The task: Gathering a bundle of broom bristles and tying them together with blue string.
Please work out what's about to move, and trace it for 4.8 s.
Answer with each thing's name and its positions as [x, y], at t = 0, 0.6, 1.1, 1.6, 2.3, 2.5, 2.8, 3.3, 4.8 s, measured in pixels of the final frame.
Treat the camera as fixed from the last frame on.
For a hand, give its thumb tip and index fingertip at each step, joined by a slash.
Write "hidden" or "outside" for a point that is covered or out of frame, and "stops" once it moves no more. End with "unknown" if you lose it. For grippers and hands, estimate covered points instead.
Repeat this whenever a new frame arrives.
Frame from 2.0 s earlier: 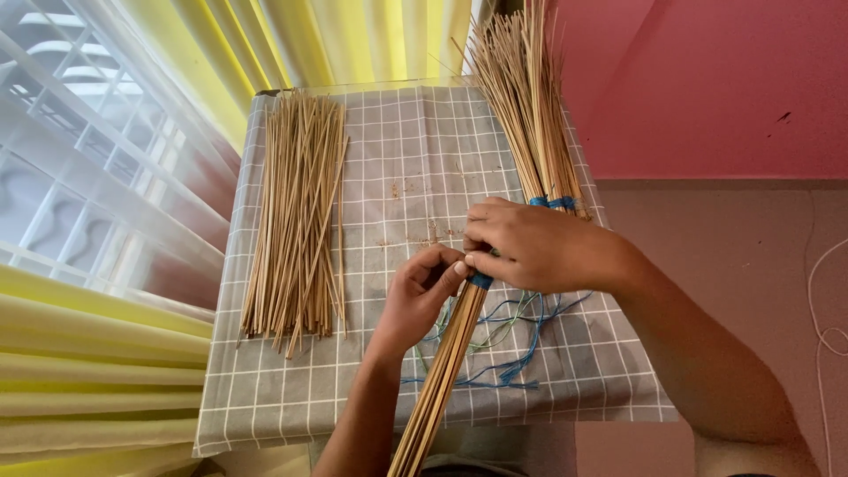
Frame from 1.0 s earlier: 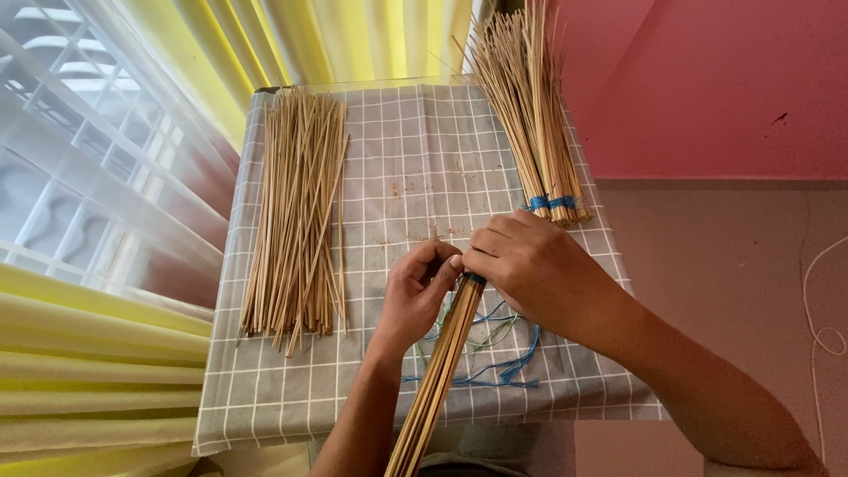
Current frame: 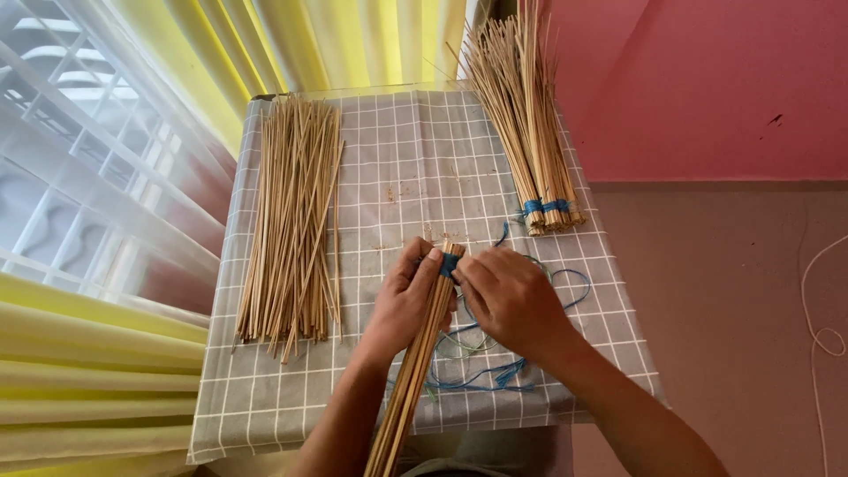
bristle bundle tied with blue string: [412, 374] [391, 374] [338, 393] [441, 290] [371, 251] [426, 212] [526, 127] [520, 100] [550, 134]
left hand: [438, 252]/[448, 268] [426, 249]/[430, 263] [430, 243]/[429, 266] [453, 260]/[439, 280] [504, 421]/[512, 425] [500, 361]/[505, 367] [457, 183]/[454, 181] [440, 147]/[432, 148] [506, 175]/[506, 164]
right hand: [455, 281]/[457, 273] [444, 268]/[442, 257] [452, 267]/[452, 271] [469, 278]/[464, 291] [445, 330]/[412, 322] [465, 273]/[444, 263] [524, 165]/[527, 155] [515, 131]/[524, 129] [558, 159]/[555, 155]

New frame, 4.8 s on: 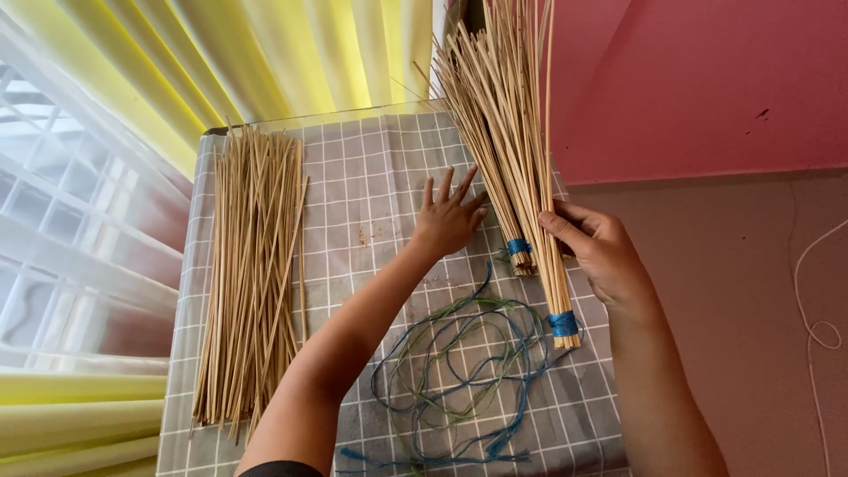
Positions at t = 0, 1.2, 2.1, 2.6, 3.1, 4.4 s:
bristle bundle tied with blue string: [530, 179] [509, 248] [497, 314] [464, 221] [495, 258] [588, 266]
bunch of blue and green strings: [464, 371] [464, 371] [468, 436] [485, 441] [485, 425] [499, 383]
left hand: [486, 211]/[485, 195] [422, 247]/[402, 259] [480, 399]/[459, 346] [489, 413]/[474, 357] outside/[504, 431] [515, 373]/[486, 312]
right hand: [541, 210]/[537, 200] [521, 312]/[534, 297] [508, 372]/[519, 329] [475, 259]/[483, 230] [512, 304]/[511, 277] [608, 349]/[609, 326]

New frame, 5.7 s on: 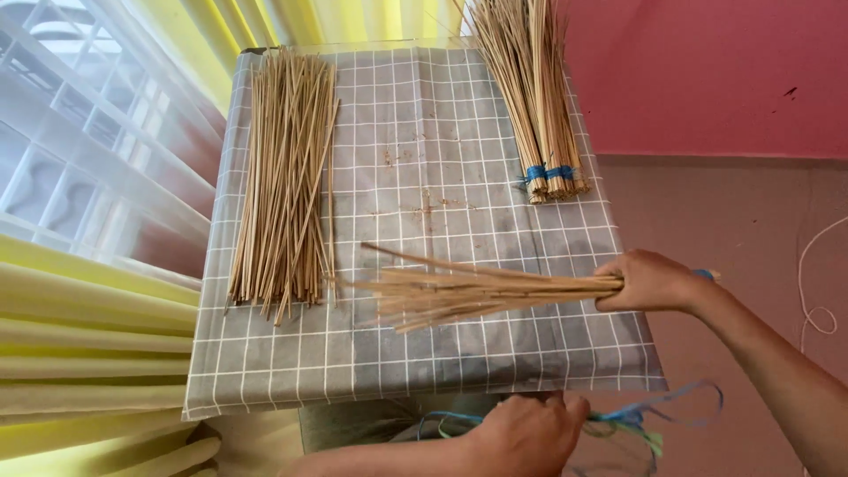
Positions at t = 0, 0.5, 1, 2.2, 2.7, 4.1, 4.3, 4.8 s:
bristle bundle tied with blue string: [530, 288] [517, 293] [505, 285] [532, 285] [540, 269] [572, 261] [570, 218] [576, 229]
bunch of blue and green strings: [596, 417] [522, 400] [521, 393] stops
left hand: [560, 440]/[567, 412] [499, 413]/[510, 360] [494, 412]/[505, 359] [502, 416]/[506, 362] [504, 415]/[507, 366] [506, 417]/[504, 361] [499, 411]/[502, 363] [500, 411]/[503, 361]
right hand: [602, 308]/[618, 304] [583, 299]/[589, 297] [548, 287]/[561, 285] [591, 282]/[603, 280] [591, 267]/[599, 268] [621, 253]/[626, 251] [614, 230]/[613, 223] [626, 255]/[635, 266]

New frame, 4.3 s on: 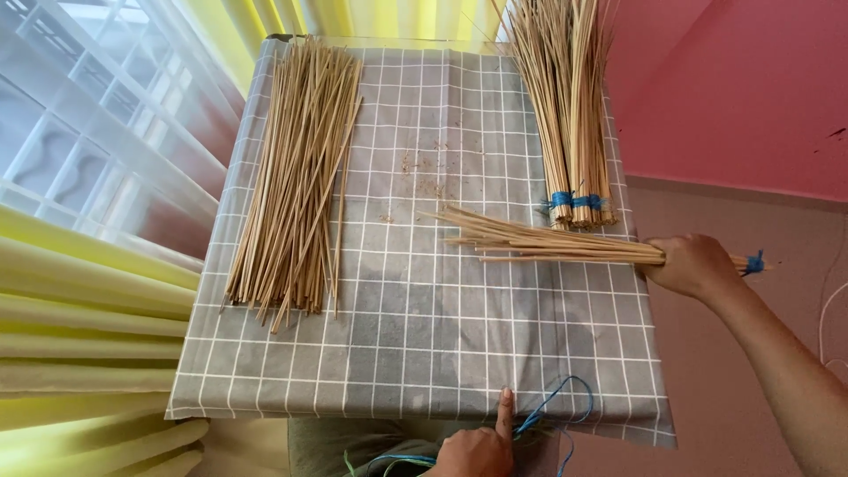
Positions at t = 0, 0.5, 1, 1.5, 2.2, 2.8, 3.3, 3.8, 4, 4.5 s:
bristle bundle tied with blue string: [594, 248] [601, 264] [558, 345] [538, 368] [528, 314] [565, 310] [549, 249] [536, 261] [551, 267] [541, 319]
bunch of blue and green strings: [523, 431] [524, 430] [480, 425] [452, 428] [453, 426] [457, 418] stops
left hand: [497, 448]/[504, 395] [498, 449]/[506, 394] [435, 456]/[460, 387] [401, 453]/[432, 390] stops
right hand: [640, 268]/[640, 260] [653, 301]/[662, 314] [549, 378]/[557, 382] [530, 408]/[541, 407] [519, 344]/[529, 345] [549, 337]/[555, 342] [538, 269]/[549, 271] [527, 292]/[538, 286] [542, 295]/[547, 297] [529, 353]/[535, 359]

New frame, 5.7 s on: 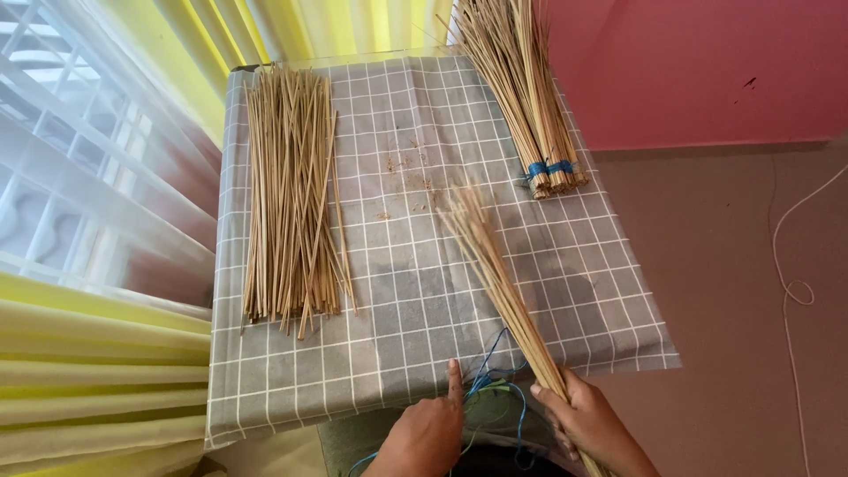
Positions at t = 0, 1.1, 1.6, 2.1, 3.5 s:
bristle bundle tied with blue string: [530, 342] [509, 150] [510, 184] [528, 212] [840, 289]
bunch of blue and green strings: [480, 392] [488, 386] [487, 386] [488, 386] [740, 108]
left hand: [442, 430]/[454, 366] [451, 423]/[456, 371] [458, 425]/[459, 372] [453, 427]/[457, 372] [583, 111]/[629, 100]
right hand: [534, 390]/[536, 390] [509, 173]/[519, 165] [506, 205]/[510, 211] [519, 235]/[525, 240] [823, 218]/[833, 266]

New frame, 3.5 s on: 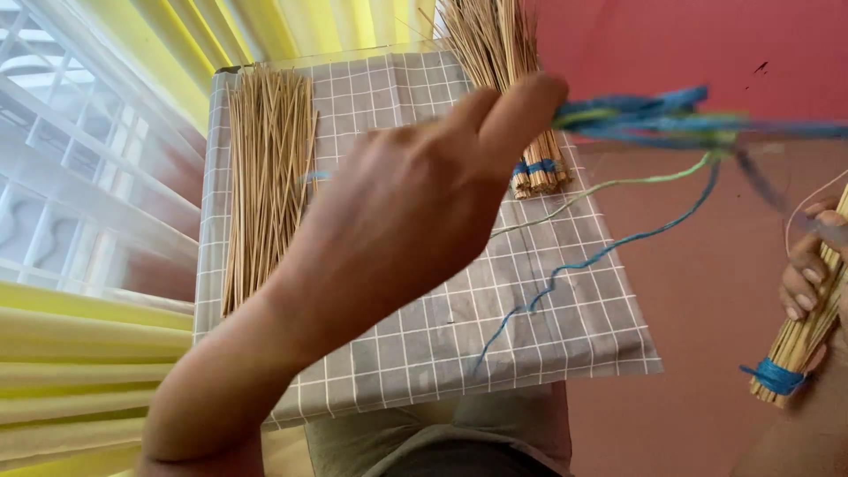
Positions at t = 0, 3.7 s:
bristle bundle tied with blue string: [822, 291] [533, 248]
bunch of blue and green strings: [643, 126] [66, 265]
left hand: [488, 129]/[534, 117] outside
right hand: [807, 217]/[815, 267] [581, 230]/[594, 230]

